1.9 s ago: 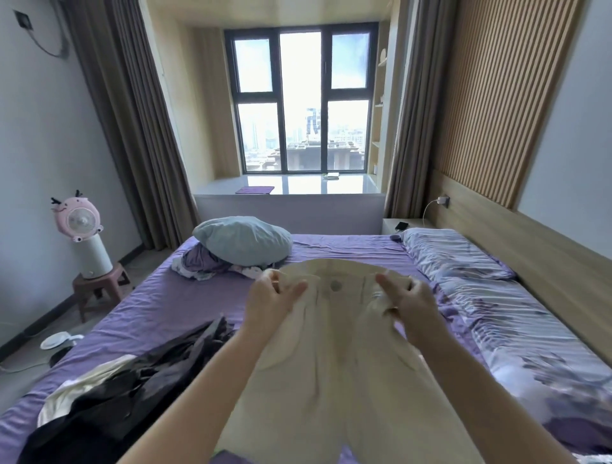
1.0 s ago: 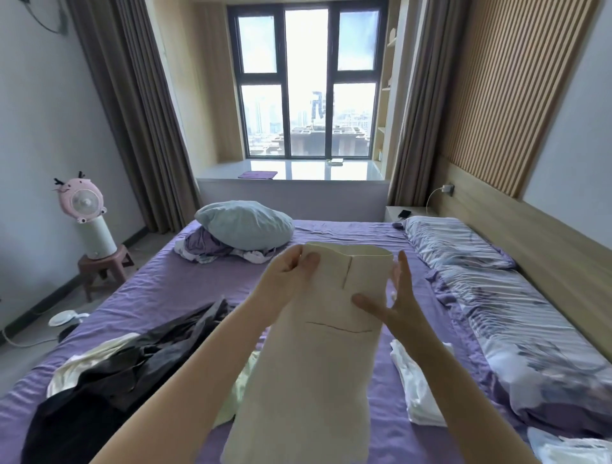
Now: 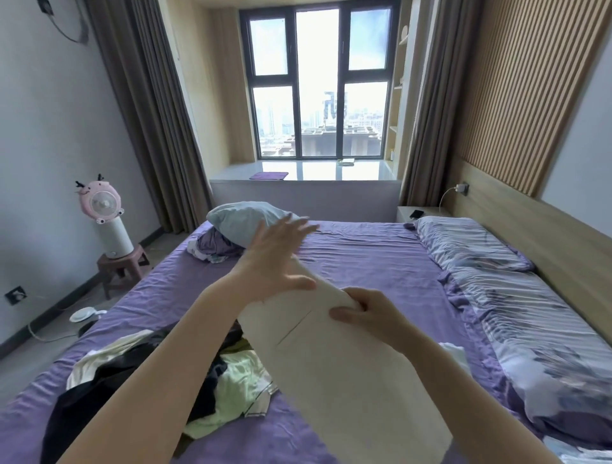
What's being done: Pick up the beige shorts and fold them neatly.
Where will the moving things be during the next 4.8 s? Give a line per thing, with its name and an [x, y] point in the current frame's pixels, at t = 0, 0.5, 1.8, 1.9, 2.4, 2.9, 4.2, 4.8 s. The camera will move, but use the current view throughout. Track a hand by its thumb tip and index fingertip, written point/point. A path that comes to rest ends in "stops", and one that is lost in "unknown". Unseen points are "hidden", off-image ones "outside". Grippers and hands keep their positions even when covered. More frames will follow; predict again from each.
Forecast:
beige shorts: [339, 368] [337, 350] outside outside outside outside outside outside
left hand: [320, 283]/[319, 229] [310, 279]/[296, 271] outside outside outside outside outside outside
right hand: [331, 313]/[332, 311] [382, 337]/[402, 327] outside outside outside outside outside outside

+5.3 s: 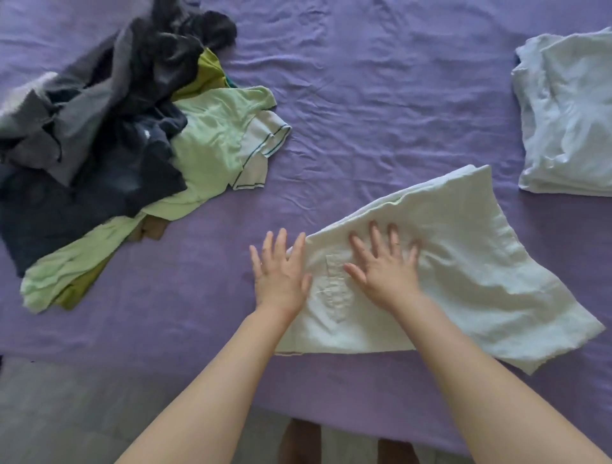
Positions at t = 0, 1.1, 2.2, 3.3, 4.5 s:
beige shorts: [426, 273] [478, 273] [466, 260] outside outside
left hand: [307, 269]/[298, 229] [476, 242]/[487, 233] [452, 207]/[432, 153] outside outside
right hand: [344, 261]/[351, 229] [486, 278]/[494, 216] [504, 295]/[558, 286] unknown

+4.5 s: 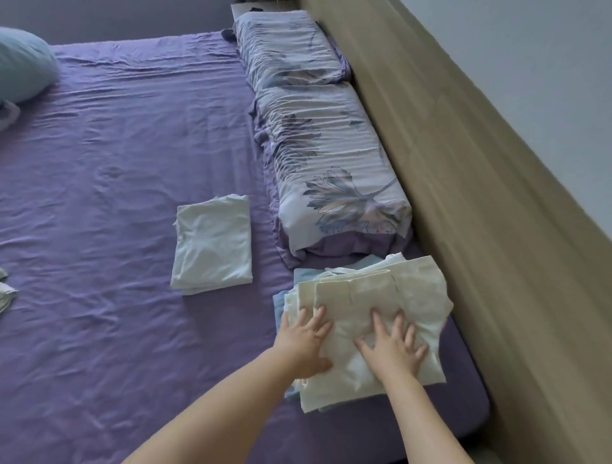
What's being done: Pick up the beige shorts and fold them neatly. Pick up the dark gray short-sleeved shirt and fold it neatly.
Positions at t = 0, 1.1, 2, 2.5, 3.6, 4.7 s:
beige shorts: [368, 330] [316, 327] stops
left hand: [330, 360]/[330, 317] outside outside outside outside unknown
right hand: [358, 334]/[376, 306] outside outside outside outside unknown

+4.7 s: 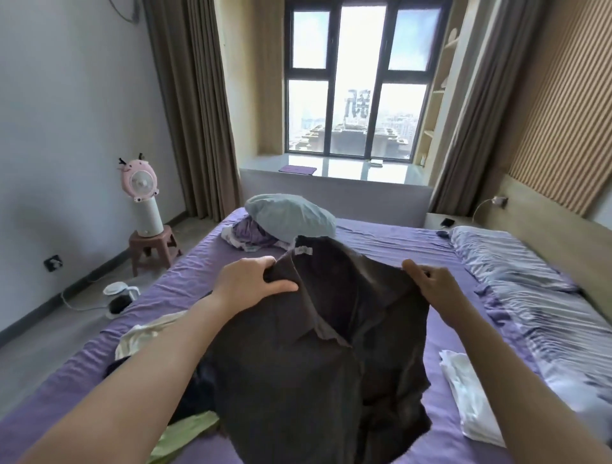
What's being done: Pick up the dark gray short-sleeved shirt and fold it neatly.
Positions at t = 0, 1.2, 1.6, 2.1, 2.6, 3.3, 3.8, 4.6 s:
dark gray short-sleeved collared shirt: [325, 364] outside outside outside outside [364, 436] [364, 442] [372, 435]
left hand: [298, 284]/[277, 274] [331, 357]/[293, 359] [344, 394]/[338, 388] [333, 398]/[330, 398] [345, 351]/[342, 351] [360, 339]/[352, 336] [393, 366]/[391, 360] [328, 352]/[321, 350]
right hand: [400, 259]/[405, 289] [477, 411]/[476, 407] [446, 423]/[448, 421] [398, 428]/[401, 416] [399, 372]/[399, 373] [383, 353]/[394, 360] [414, 369]/[425, 375] [340, 365]/[337, 356]

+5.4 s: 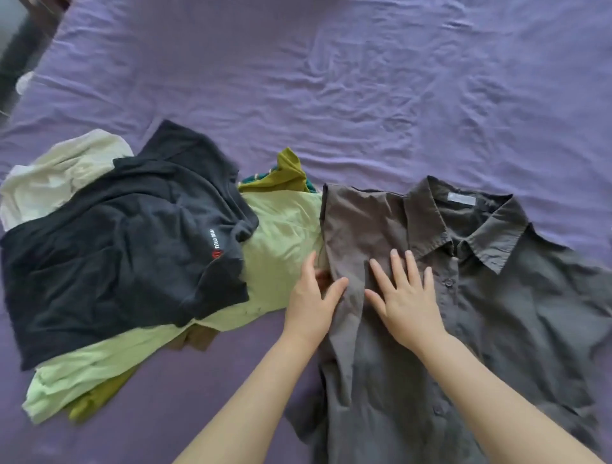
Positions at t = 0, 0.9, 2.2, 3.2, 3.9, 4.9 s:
dark gray short-sleeved collared shirt: [445, 359] [464, 395] [429, 372] [448, 385] [441, 377] [457, 368]
left hand: [345, 280]/[316, 250] [341, 461]/[337, 436] [382, 379]/[361, 334] [530, 434]/[526, 389] outside/[386, 426] [469, 317]/[453, 296]
right hand: [366, 290]/[374, 258] [358, 404]/[359, 364] outside/[523, 451] outside outside [508, 369]/[522, 315]

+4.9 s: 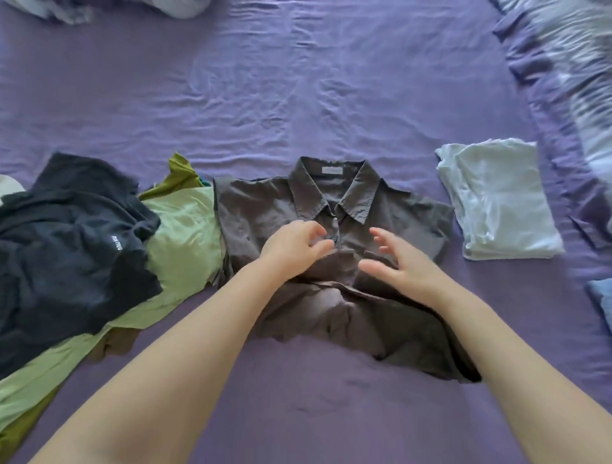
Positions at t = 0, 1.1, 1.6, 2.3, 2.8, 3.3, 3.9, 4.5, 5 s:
dark gray short-sleeved collared shirt: [335, 282] [340, 270] [341, 220] [339, 215] [341, 210] [339, 226] [316, 333] [304, 334] [312, 335]
left hand: [333, 240]/[325, 232] [317, 268]/[292, 271] [306, 175]/[281, 167] [295, 174]/[268, 171] [242, 191]/[208, 178] [255, 242]/[251, 250] [185, 358]/[176, 399] [337, 360]/[331, 322] [347, 346]/[331, 310]
right hand: [358, 264]/[369, 229] [388, 275]/[402, 275] [373, 161]/[394, 167] [327, 192]/[336, 171] [275, 216]/[284, 200] [299, 271]/[295, 273] [335, 385]/[335, 363] [401, 352]/[419, 310] [417, 327]/[435, 299]

